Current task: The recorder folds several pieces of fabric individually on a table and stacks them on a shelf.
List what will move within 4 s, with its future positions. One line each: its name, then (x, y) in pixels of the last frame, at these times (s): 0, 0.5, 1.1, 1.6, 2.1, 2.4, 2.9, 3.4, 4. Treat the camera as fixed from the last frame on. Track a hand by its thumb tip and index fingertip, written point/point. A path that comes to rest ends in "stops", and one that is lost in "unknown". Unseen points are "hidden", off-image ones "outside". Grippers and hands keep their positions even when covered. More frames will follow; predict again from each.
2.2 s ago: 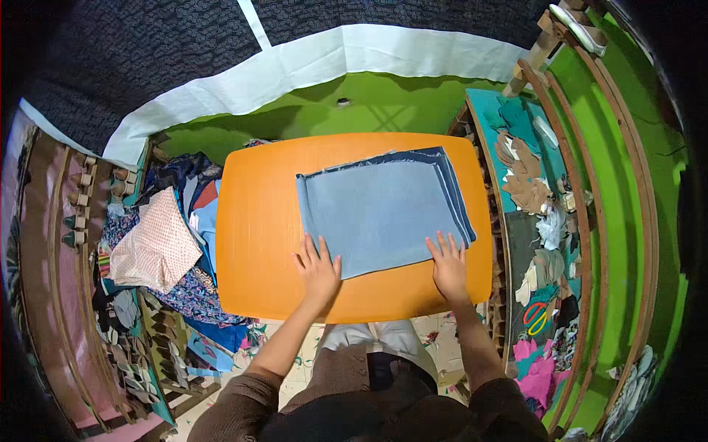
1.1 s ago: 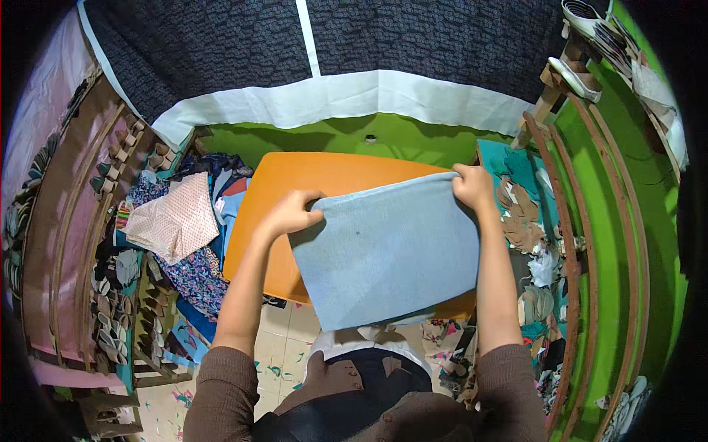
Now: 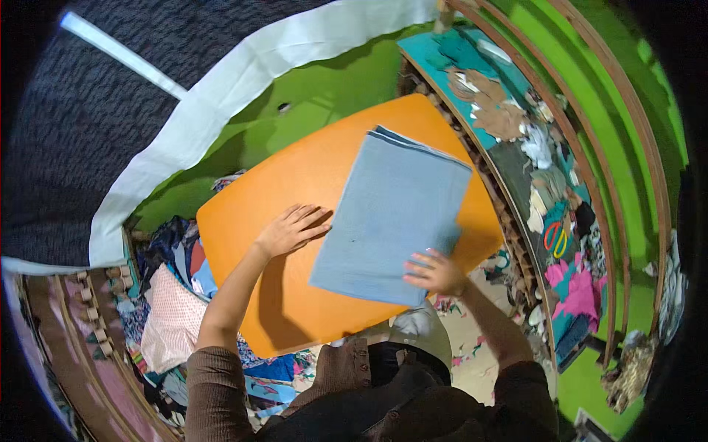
light blue denim fabric: (393, 215) (400, 218) (413, 194) (408, 184) (407, 184) (406, 181) (404, 192) (393, 199) (395, 203)
left hand: (310, 238)/(332, 224) (341, 219)/(367, 232) (363, 206)/(367, 200) (350, 201)/(349, 203) (354, 206)/(355, 210) (363, 199)/(359, 205) (360, 216)/(349, 216) (355, 231)/(352, 240) (379, 219)/(364, 200)
right hand: (424, 286)/(404, 281) (445, 255)/(423, 257) (459, 218)/(450, 213) (454, 193)/(450, 198) (452, 169)/(452, 172) (450, 165)/(451, 165) (444, 173)/(446, 174) (438, 179)/(440, 175) (408, 199)/(410, 177)

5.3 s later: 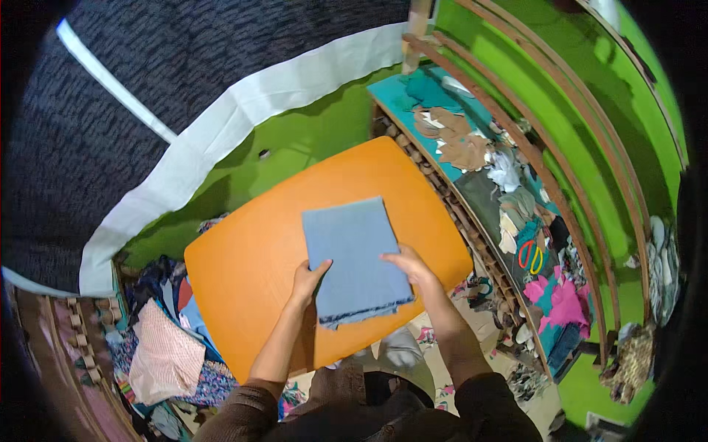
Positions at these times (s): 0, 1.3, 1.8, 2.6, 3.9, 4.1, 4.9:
light blue denim fabric: (355, 261) (589, 349) (655, 287) (644, 280) (648, 243) (658, 253) (661, 264)
left hand: (327, 261)/(321, 261) (602, 336)/(595, 312) (677, 264)/(668, 265) (661, 232)/(654, 230) (669, 209)/(667, 206) (667, 228)/(675, 214) (669, 210)/(662, 204)
right hand: (380, 257)/(380, 252) (605, 373)/(604, 357) unknown

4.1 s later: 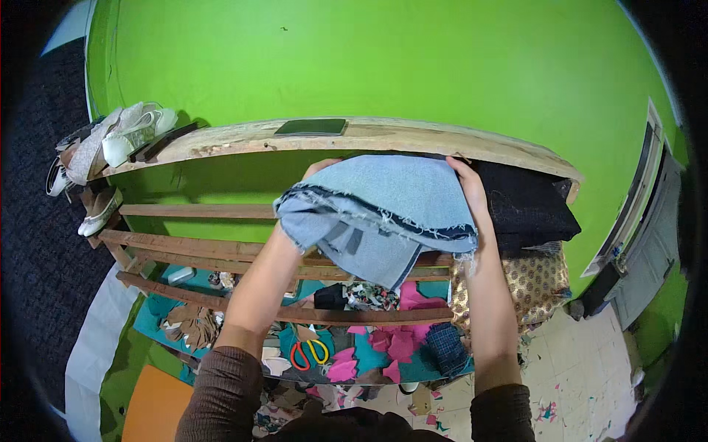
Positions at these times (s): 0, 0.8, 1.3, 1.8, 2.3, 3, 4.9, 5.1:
light blue denim fabric: (382, 212) (408, 205) (405, 196) (405, 196) (393, 196) stops
left hand: (344, 191)/(341, 165) (358, 161)/(353, 168) (370, 227)/(381, 204) (384, 250)/(387, 211) (369, 375)/(368, 348) outside unknown
right hand: (447, 160)/(432, 165) (462, 184)/(477, 161) (418, 226)/(419, 200) (402, 244)/(424, 206) (403, 355)/(407, 335) outside unknown

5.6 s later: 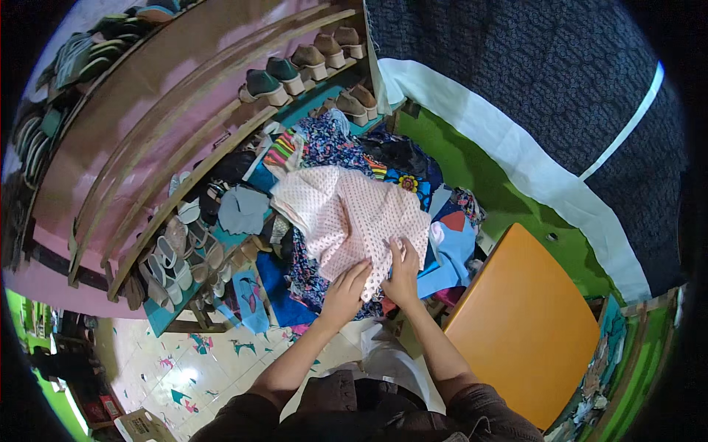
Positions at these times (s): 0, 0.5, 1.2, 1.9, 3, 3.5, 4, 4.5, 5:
pale pink polka-dot fabric: (352, 224) (324, 373) (484, 424) (554, 374) (534, 340) (531, 341) (531, 341) (533, 339) (520, 343)
left hand: (360, 290)/(367, 267) (276, 334)/(287, 319) (476, 373)/(500, 365) (554, 294)/(560, 283) (517, 322)/(521, 303) (512, 377)/(521, 362) (483, 399)/(503, 376) (468, 382)/(485, 376) (434, 371)/(448, 367)
right hand: (387, 272)/(398, 240) (405, 330)/(402, 317) (518, 420)/(520, 408) (605, 368)/(610, 361) (563, 348)/(570, 342) (527, 384)/(535, 371) (521, 398)/(534, 383) (506, 409)/(515, 394) (502, 415)/(509, 406)

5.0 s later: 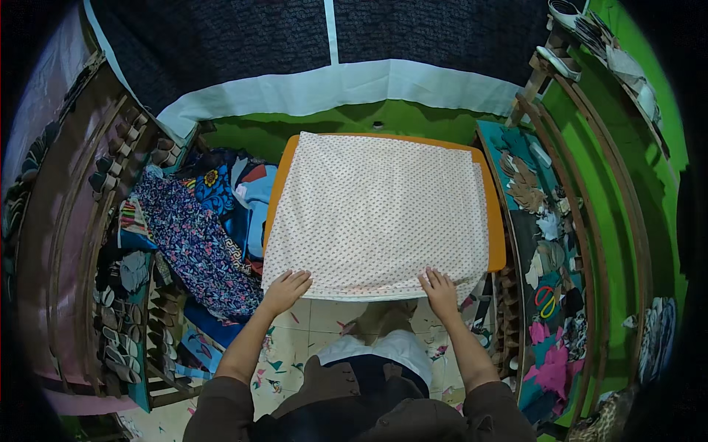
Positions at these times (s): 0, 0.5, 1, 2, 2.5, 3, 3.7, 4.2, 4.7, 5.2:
pale pink polka-dot fabric: (378, 218) (377, 223) (384, 210) (394, 198) (389, 195) (389, 195) (391, 193) (391, 213) (394, 211) (374, 218)
left hand: (301, 290)/(311, 279) (280, 277)/(286, 263) (286, 242)/(287, 238) (323, 149)/(324, 140) (387, 193)/(384, 176) (326, 197)/(326, 182) (291, 199)/(304, 191) (298, 203)/(314, 201) (298, 196)/(312, 200) (280, 226)/(321, 218)
right hand: (428, 288)/(422, 275) (425, 290)/(428, 279) (471, 266)/(470, 255) (482, 181)/(490, 166) (403, 190)/(406, 177) (381, 214)/(385, 195) (305, 234)/(302, 222) (331, 296)/(327, 275) (330, 289)/(335, 266) (322, 281)/(327, 274)

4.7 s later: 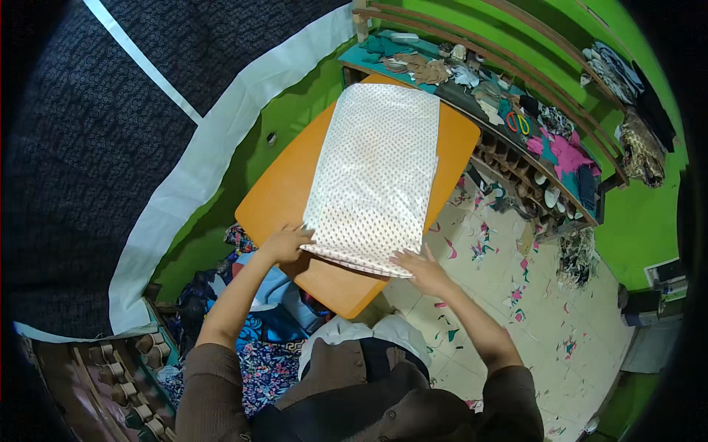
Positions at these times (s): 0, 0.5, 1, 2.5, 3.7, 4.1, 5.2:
pale pink polka-dot fabric: (374, 177) (373, 196) (373, 186) (371, 175) (376, 223) (367, 221) (362, 213)
left hand: (298, 249)/(312, 239) (331, 283)/(345, 240) (321, 229)/(321, 214) (333, 235)/(342, 222) (340, 184)/(340, 176) (371, 206)/(373, 186) (312, 221)/(312, 217)
right hand: (410, 275)/(393, 258) (407, 276)/(399, 269) (419, 235)/(415, 232) (400, 250)/(394, 230) (420, 189)/(425, 182) (379, 199)/(384, 182) (395, 229)/(408, 220)

